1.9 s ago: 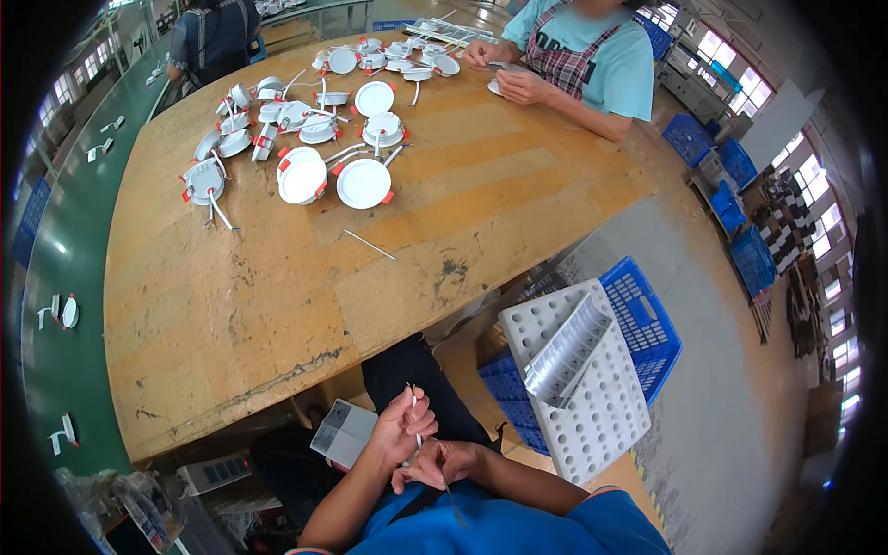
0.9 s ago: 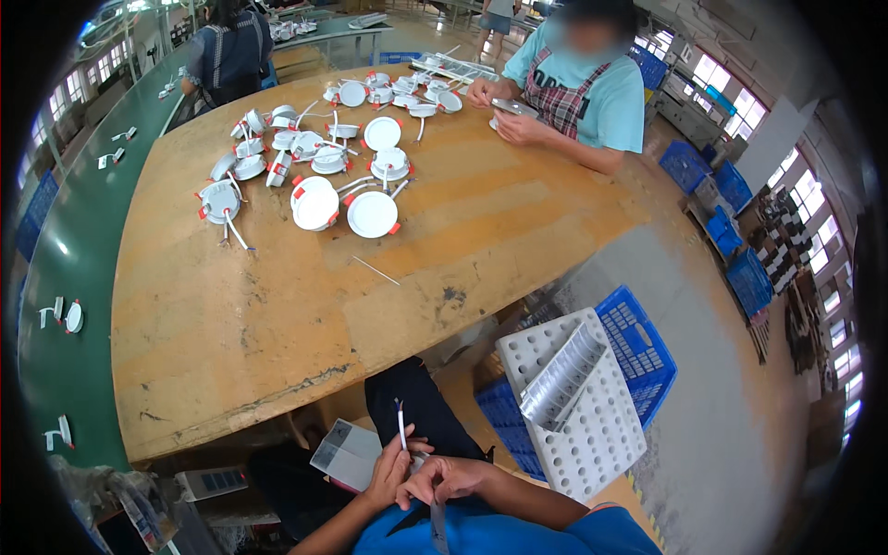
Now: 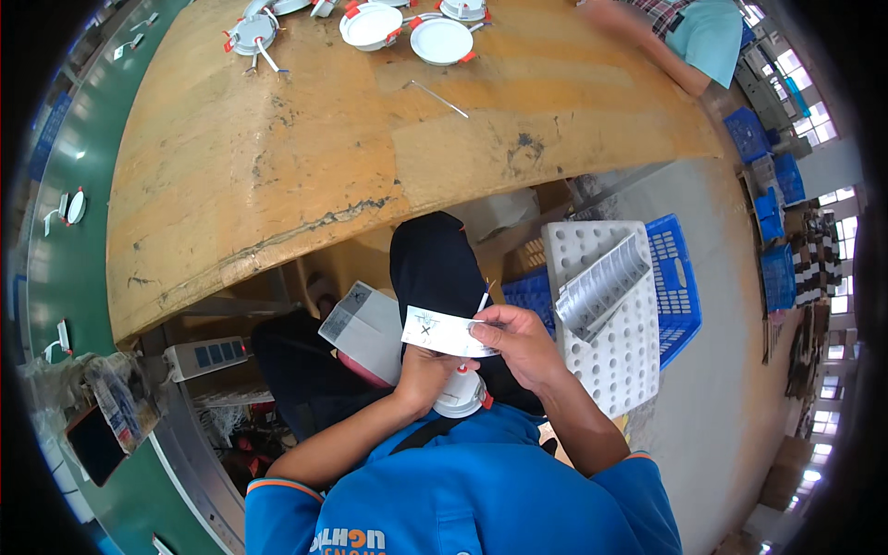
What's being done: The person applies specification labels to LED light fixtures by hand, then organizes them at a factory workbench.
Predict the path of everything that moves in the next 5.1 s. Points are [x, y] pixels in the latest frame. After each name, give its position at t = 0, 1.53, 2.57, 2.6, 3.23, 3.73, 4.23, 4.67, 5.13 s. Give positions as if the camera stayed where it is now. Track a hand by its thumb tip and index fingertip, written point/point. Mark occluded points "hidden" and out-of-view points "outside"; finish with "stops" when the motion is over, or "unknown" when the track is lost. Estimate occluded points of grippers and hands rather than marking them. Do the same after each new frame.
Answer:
silver specification label: [448, 333] [457, 326] [460, 319] [461, 319] [464, 314] stops
left hand: [466, 348]/[467, 336] [463, 344]/[471, 330] [459, 327]/[469, 335] stops
right hand: [477, 329]/[469, 327] [486, 323]/[477, 320] [487, 315]/[480, 313] stops

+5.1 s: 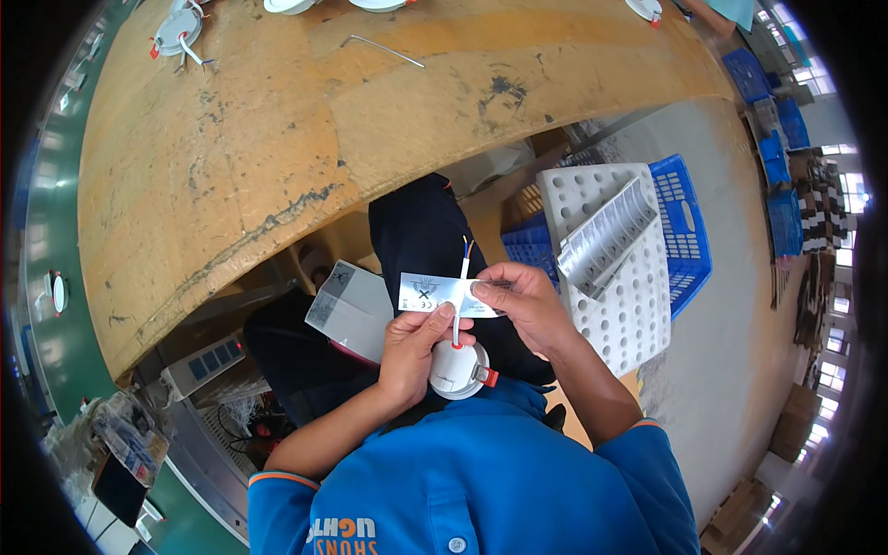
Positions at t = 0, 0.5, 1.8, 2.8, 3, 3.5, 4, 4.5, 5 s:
round white LED downlight with red clips and cable: [458, 370] [464, 377] [442, 354] [436, 351] [433, 352] stops
silver specification label: [451, 296] [472, 305] [462, 303] [441, 291] [438, 287] stops
left hand: [445, 307]/[460, 312] [456, 315]/[468, 327] [431, 326]/[422, 308] [425, 315]/[429, 290] [420, 315]/[424, 290] [407, 317]/[413, 293] [407, 308]/[421, 301] stops
right hand: [481, 287]/[474, 284] [522, 254]/[502, 272] [471, 253]/[468, 252] [468, 318]/[468, 314] [469, 311]/[473, 309] [465, 297]/[468, 297] stops

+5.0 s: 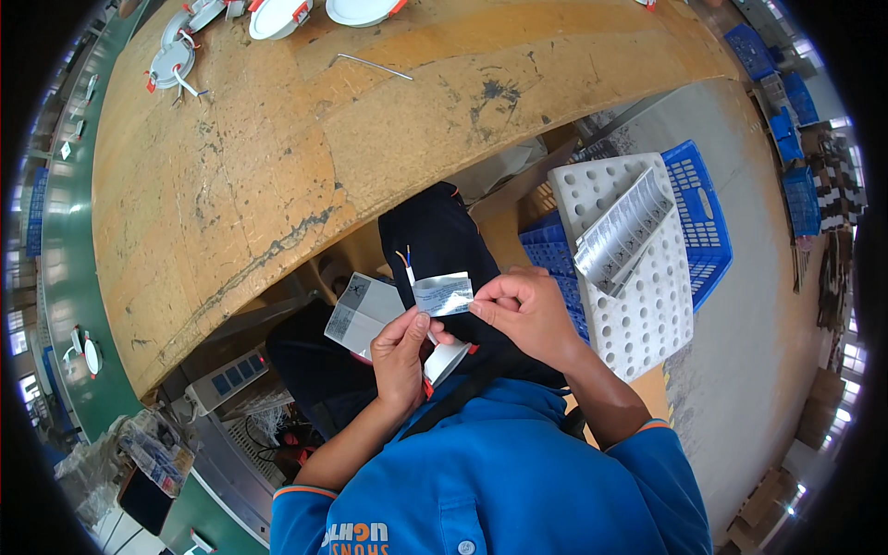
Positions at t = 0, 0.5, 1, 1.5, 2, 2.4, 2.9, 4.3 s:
round white LED downlight with red clips and cable: [444, 362] [449, 378] [454, 375] [435, 330] [423, 344] [421, 353] [382, 323] [380, 308]
silver specification label: [443, 294] [455, 333] [444, 327] [447, 356] [440, 374] [420, 363] [385, 358] [398, 344]
left hand: [420, 316]/[433, 308] [434, 305]/[461, 302] [416, 320]/[443, 319] [395, 363]/[433, 330] [434, 364]/[432, 360] [401, 365]/[397, 366] [367, 337]/[368, 336] [385, 351]/[386, 349]
right hand: [478, 308]/[485, 304] [487, 328]/[496, 328] [481, 336]/[489, 336] [488, 345]/[483, 343] [466, 356]/[462, 354] [434, 348]/[430, 325] [417, 351]/[421, 324] [419, 328]/[412, 309]

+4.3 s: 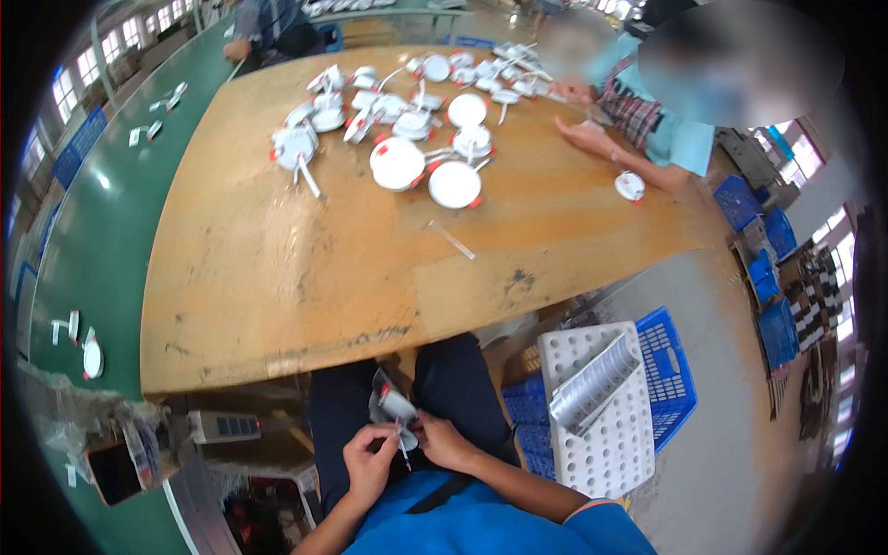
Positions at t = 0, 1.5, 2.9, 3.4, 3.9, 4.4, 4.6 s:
round white LED downlight with red clips and cable: [397, 407] [404, 412] [406, 416] [400, 422] [400, 430] [402, 434] [414, 449]
silver specification label: [405, 437] [406, 444] [401, 446] [400, 447] [392, 437] [384, 437] [424, 436]
left hand: [397, 437]/[398, 436] [399, 443]/[397, 437] [324, 433]/[331, 421] [334, 448]/[338, 445] [336, 444]/[341, 440] [330, 447]/[334, 444] [366, 450]/[365, 439]
right hand: [422, 431]/[418, 416] [415, 443]/[415, 443] [449, 448]/[446, 431] [403, 430]/[398, 426] [395, 422]/[397, 420] [393, 429]/[393, 425] [415, 435]/[414, 431]

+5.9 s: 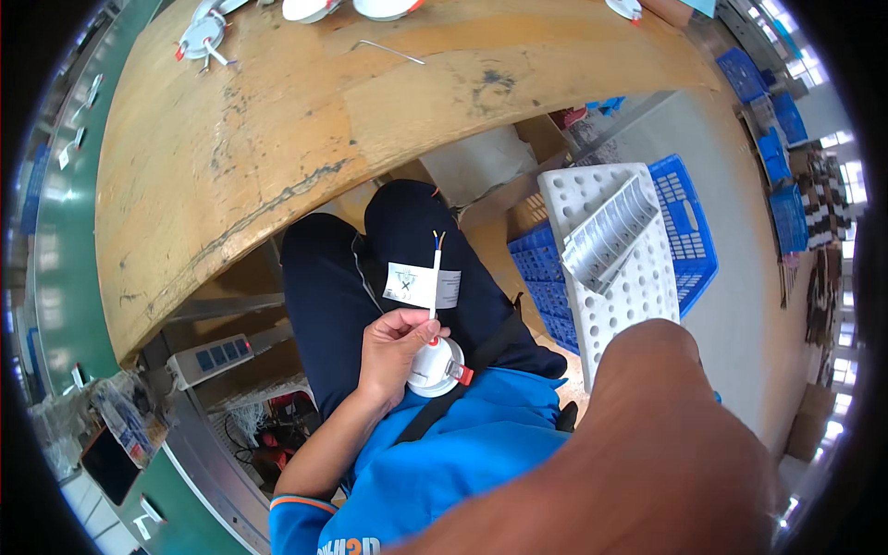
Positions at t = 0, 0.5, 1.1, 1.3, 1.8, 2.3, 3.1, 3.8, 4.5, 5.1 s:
round white LED downlight with red clips and cable: [436, 366] [447, 386] [441, 371] [441, 370] [446, 376] [457, 383] stops
silver specification label: [425, 286] [458, 306] [431, 291] [434, 294] [438, 300] [444, 313] [443, 311] [443, 313] [453, 314] [452, 310]
left hand: [434, 324]/[435, 320] [448, 339]/[454, 340] [438, 323]/[443, 326] [438, 321]/[445, 324] [448, 331]/[452, 331] [462, 336]/[463, 339] [461, 334]/[466, 337] [463, 334]/[466, 339] [461, 341]/[464, 340] [455, 343]/[459, 345]
right hand: [662, 450]/[620, 447] [590, 508]/[560, 506] [465, 286]/[458, 271] [463, 290]/[459, 278] [472, 297]/[472, 290] [483, 317]/[487, 314] [483, 324]/[487, 318] [481, 327]/[484, 321] [481, 305]/[488, 300] [478, 302]/[480, 292]

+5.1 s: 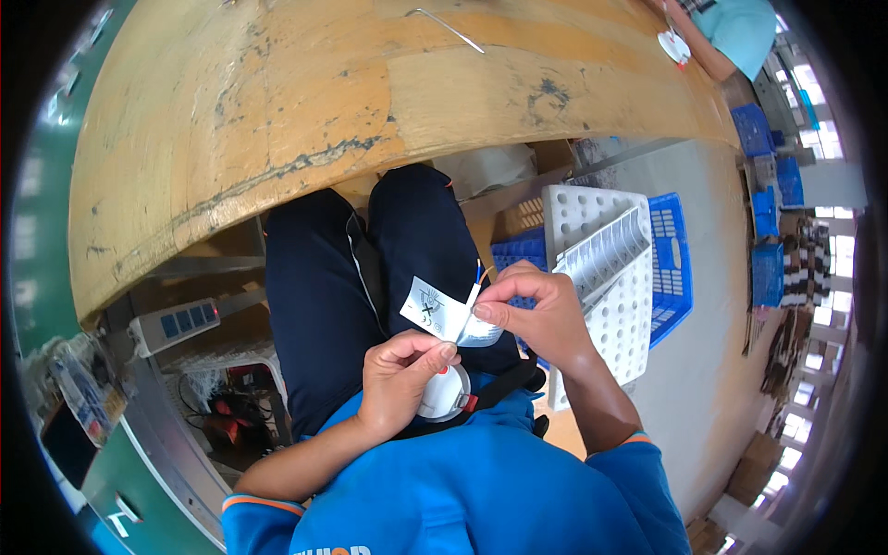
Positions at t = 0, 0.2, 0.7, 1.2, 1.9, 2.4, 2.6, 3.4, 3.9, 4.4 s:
round white LED downlight with red clips and cable: [444, 393] [442, 391] [432, 384] [426, 375] [413, 365] [410, 365] [407, 365] stops
silver specification label: [451, 316] [447, 319] [476, 336] [446, 321] [411, 306] [404, 305] [403, 306] [400, 294] stops
left hand: [448, 350]/[451, 353] [445, 354]/[449, 356] [435, 351]/[432, 338] [423, 338]/[427, 304] [399, 327]/[398, 300] [396, 329]/[397, 301] [396, 328]/[397, 300] [385, 326]/[391, 302] [380, 332]/[389, 307] [368, 322]/[381, 306]
right hand: [481, 313]/[483, 303] [495, 289]/[490, 271] [484, 292]/[484, 283] [476, 249]/[463, 235] [442, 339]/[449, 329] [431, 348]/[441, 334] [430, 348]/[444, 332] [432, 332]/[436, 330] [437, 313]/[444, 313] [431, 314]/[440, 313]

